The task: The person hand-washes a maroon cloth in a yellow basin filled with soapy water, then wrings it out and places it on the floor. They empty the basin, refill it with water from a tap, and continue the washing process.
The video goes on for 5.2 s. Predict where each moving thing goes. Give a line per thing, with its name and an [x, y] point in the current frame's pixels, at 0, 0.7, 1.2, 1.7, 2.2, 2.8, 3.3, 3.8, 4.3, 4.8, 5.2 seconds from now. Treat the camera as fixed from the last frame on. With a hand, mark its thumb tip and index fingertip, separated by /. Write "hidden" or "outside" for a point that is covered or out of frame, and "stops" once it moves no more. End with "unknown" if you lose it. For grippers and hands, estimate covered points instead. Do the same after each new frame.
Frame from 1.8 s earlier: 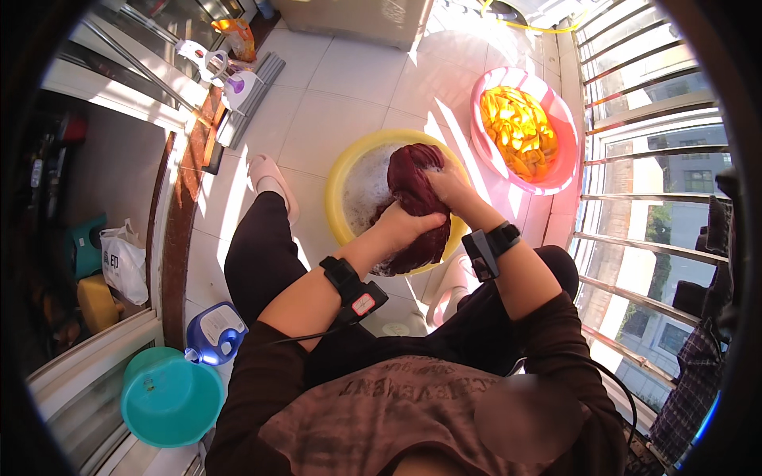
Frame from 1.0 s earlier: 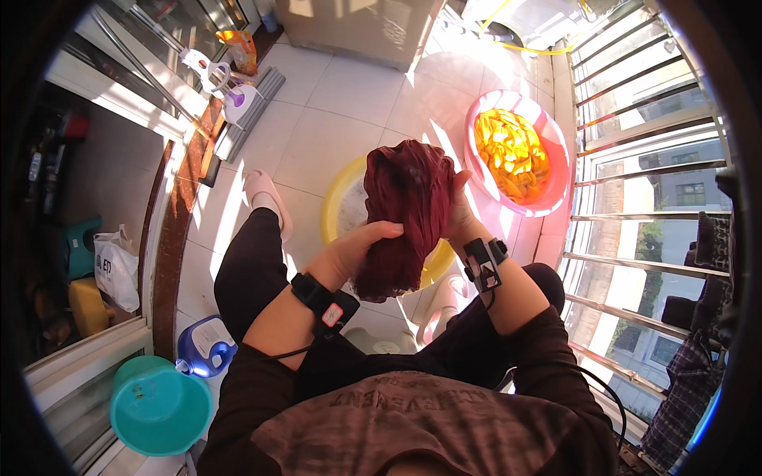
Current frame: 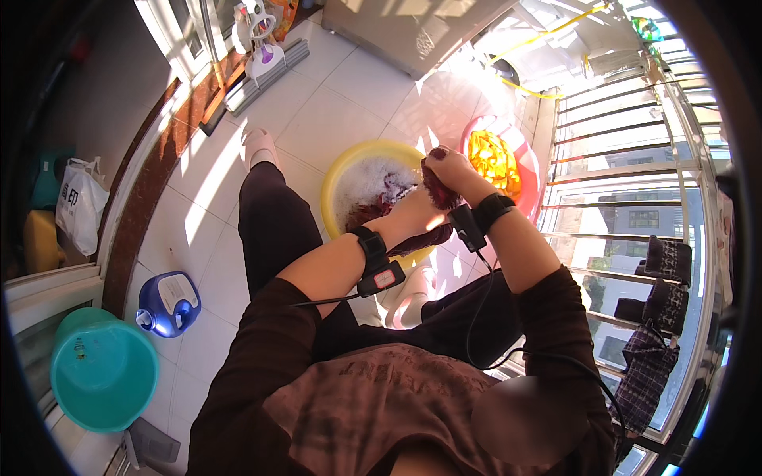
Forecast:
maroon cloth: [438, 193] [447, 176] [427, 189] [418, 150] [416, 136] [435, 147] [434, 137] [437, 146] [431, 153] [425, 136] [430, 141]
left hand: [453, 217]/[454, 199] [453, 199]/[460, 178] [446, 203]/[440, 191] [432, 156]/[428, 146] [413, 115]/[424, 115] [442, 114]/[453, 121] [455, 165]/[448, 144] [448, 123]/[455, 128] [440, 114]/[448, 122] [455, 160]/[445, 139] [447, 134]/[443, 129]
right hand: [425, 160]/[431, 154] [472, 135]/[448, 124] [413, 154]/[426, 150] [445, 139]/[452, 120] [394, 188]/[422, 146] [420, 196]/[418, 172] [431, 188]/[444, 149] [418, 187]/[440, 150] [420, 182]/[423, 155] [420, 191]/[456, 145] [415, 194]/[448, 148]

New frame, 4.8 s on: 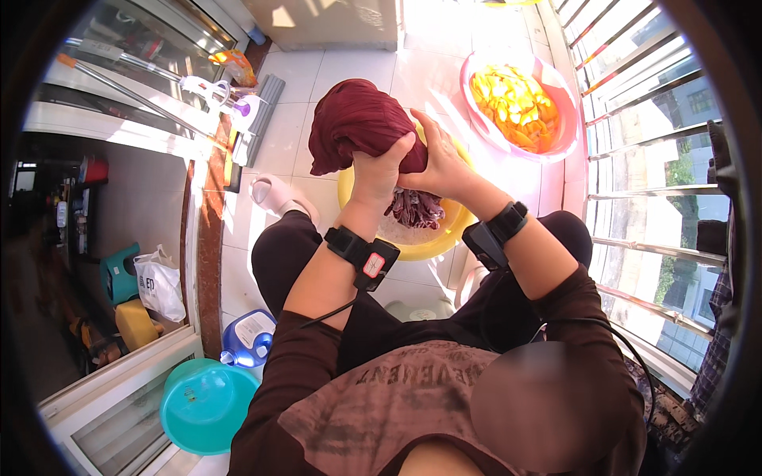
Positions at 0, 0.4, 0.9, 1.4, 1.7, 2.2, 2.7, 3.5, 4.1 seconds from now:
maroon cloth: [370, 124] [374, 127] [381, 141] [381, 136] [380, 144] [375, 134] [371, 134] [383, 120] [370, 118]
left hand: [407, 133]/[392, 115] [378, 113]/[382, 107] [358, 104]/[373, 97] [400, 135]/[382, 106] [367, 122]/[376, 111] [344, 109]/[365, 95] [395, 134]/[385, 111] [412, 130]/[405, 100] [407, 126]/[396, 109]
right hand: [399, 178]/[419, 110] [393, 184]/[405, 120] [388, 180]/[387, 141] [388, 182]/[422, 109] [388, 190]/[399, 124] [372, 173]/[375, 128] [383, 189]/[402, 116] [402, 172]/[399, 145] [397, 183]/[401, 133]

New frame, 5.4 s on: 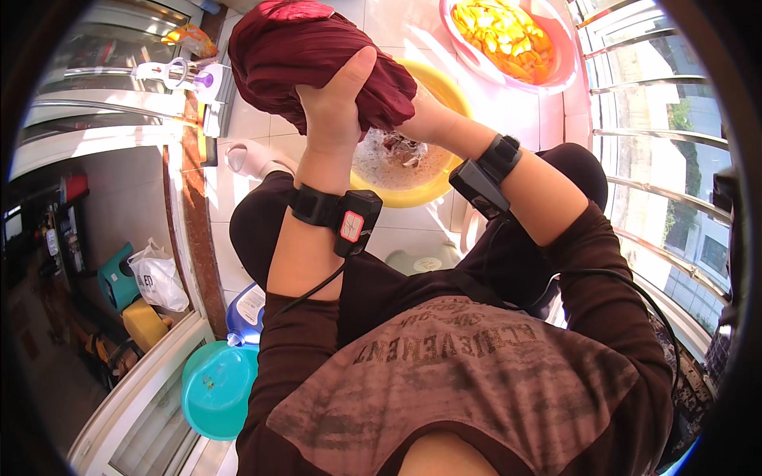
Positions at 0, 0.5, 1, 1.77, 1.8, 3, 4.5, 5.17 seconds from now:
maroon cloth: [321, 57] [301, 58] [284, 70] [289, 64] [282, 59] [316, 83] [274, 107] [267, 123]
left hand: [369, 54]/[353, 39] [343, 56]/[324, 43] [311, 84]/[292, 67] [220, 72]/[204, 49] [201, 67]/[189, 41] [350, 95]/[341, 39] [254, 105]/[266, 56] [243, 132]/[242, 76]
right hand: [356, 107]/[352, 87] [397, 123]/[395, 109] [409, 129]/[408, 125] [411, 113]/[417, 114] [410, 113]/[415, 114] [407, 65]/[384, 15] [405, 149]/[401, 137] [430, 143]/[427, 136]

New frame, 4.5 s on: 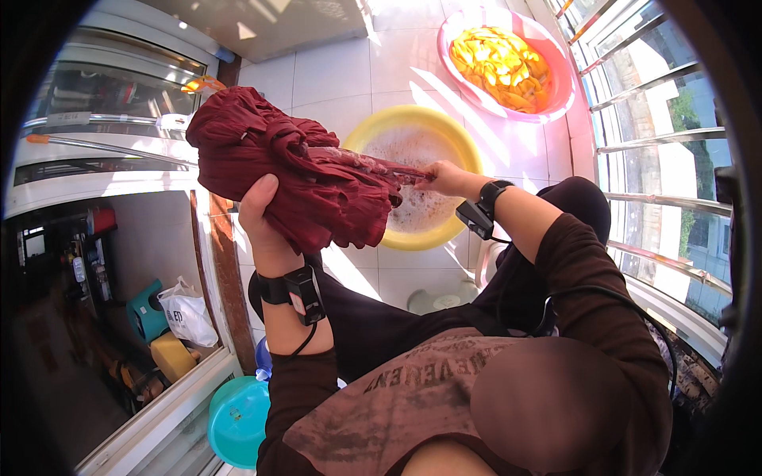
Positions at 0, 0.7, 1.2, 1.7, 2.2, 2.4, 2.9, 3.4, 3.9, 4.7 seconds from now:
maroon cloth: [292, 167] [287, 179] [298, 166] [349, 153] [328, 162] [307, 169] [302, 175] [346, 153] [362, 148] [333, 145]
left hand: [272, 181]/[278, 130] [265, 203]/[260, 148] [294, 177]/[285, 139] [359, 167]/[355, 125] [322, 180]/[323, 135] [283, 189]/[289, 139] [275, 192]/[286, 151] [345, 164]/[353, 131] [370, 160]/[361, 118] [366, 164]/[343, 122]
right hand: [417, 195]/[413, 182] [442, 185]/[438, 178] [421, 133]/[414, 128] [386, 137]/[371, 129] [397, 162]/[383, 148] [416, 165]/[413, 162] [430, 144]/[426, 140] [378, 165]/[359, 125] [384, 115]/[367, 115] [359, 92]/[348, 106]

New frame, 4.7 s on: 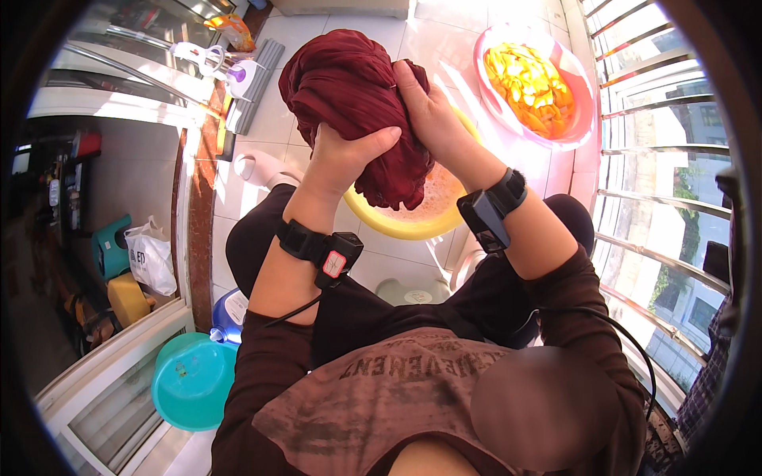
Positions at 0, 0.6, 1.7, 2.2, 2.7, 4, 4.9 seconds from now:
maroon cloth: [360, 107] [358, 98] [382, 102] [355, 80] [388, 107] [372, 80] [392, 100]
left hand: [392, 136]/[378, 88] [368, 108]/[354, 67] [380, 106]/[392, 88] [380, 87]/[364, 59] [393, 88]/[396, 72] [413, 84]/[398, 58] [407, 87]/[403, 63]
right hand: [405, 63]/[384, 74] [379, 188]/[400, 76] [393, 178]/[382, 150] [380, 163]/[409, 86] [381, 136]/[378, 107] [388, 145]/[391, 109] [394, 155]/[385, 131]

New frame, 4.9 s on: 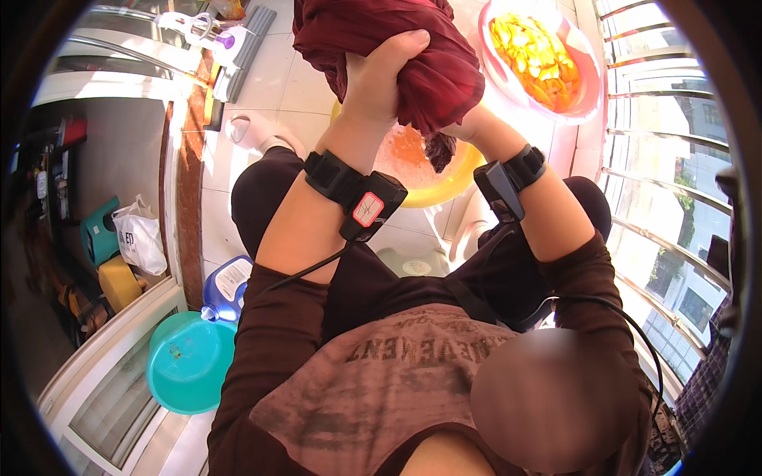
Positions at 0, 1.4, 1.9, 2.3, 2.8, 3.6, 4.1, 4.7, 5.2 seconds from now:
maroon cloth: [399, 54] [370, 36] [367, 34] [357, 38] [410, 87] [435, 181] [417, 85] [442, 61] [408, 60]
left hand: [420, 37]/[414, 14] [386, 32]/[389, 11] [376, 36]/[380, 12] [409, 63]/[393, 22] [439, 169]/[428, 165] [400, 292]/[453, 231] [388, 164]/[409, 101] [414, 103]/[390, 49] [387, 97]/[393, 67]
right hand: [399, 114]/[389, 88] [397, 110]/[392, 100] [395, 116]/[398, 116] [428, 113]/[408, 75] [434, 86]/[422, 46] [410, 182]/[371, 148] [456, 88]/[425, 43] [481, 68]/[446, 29] [426, 35]/outside

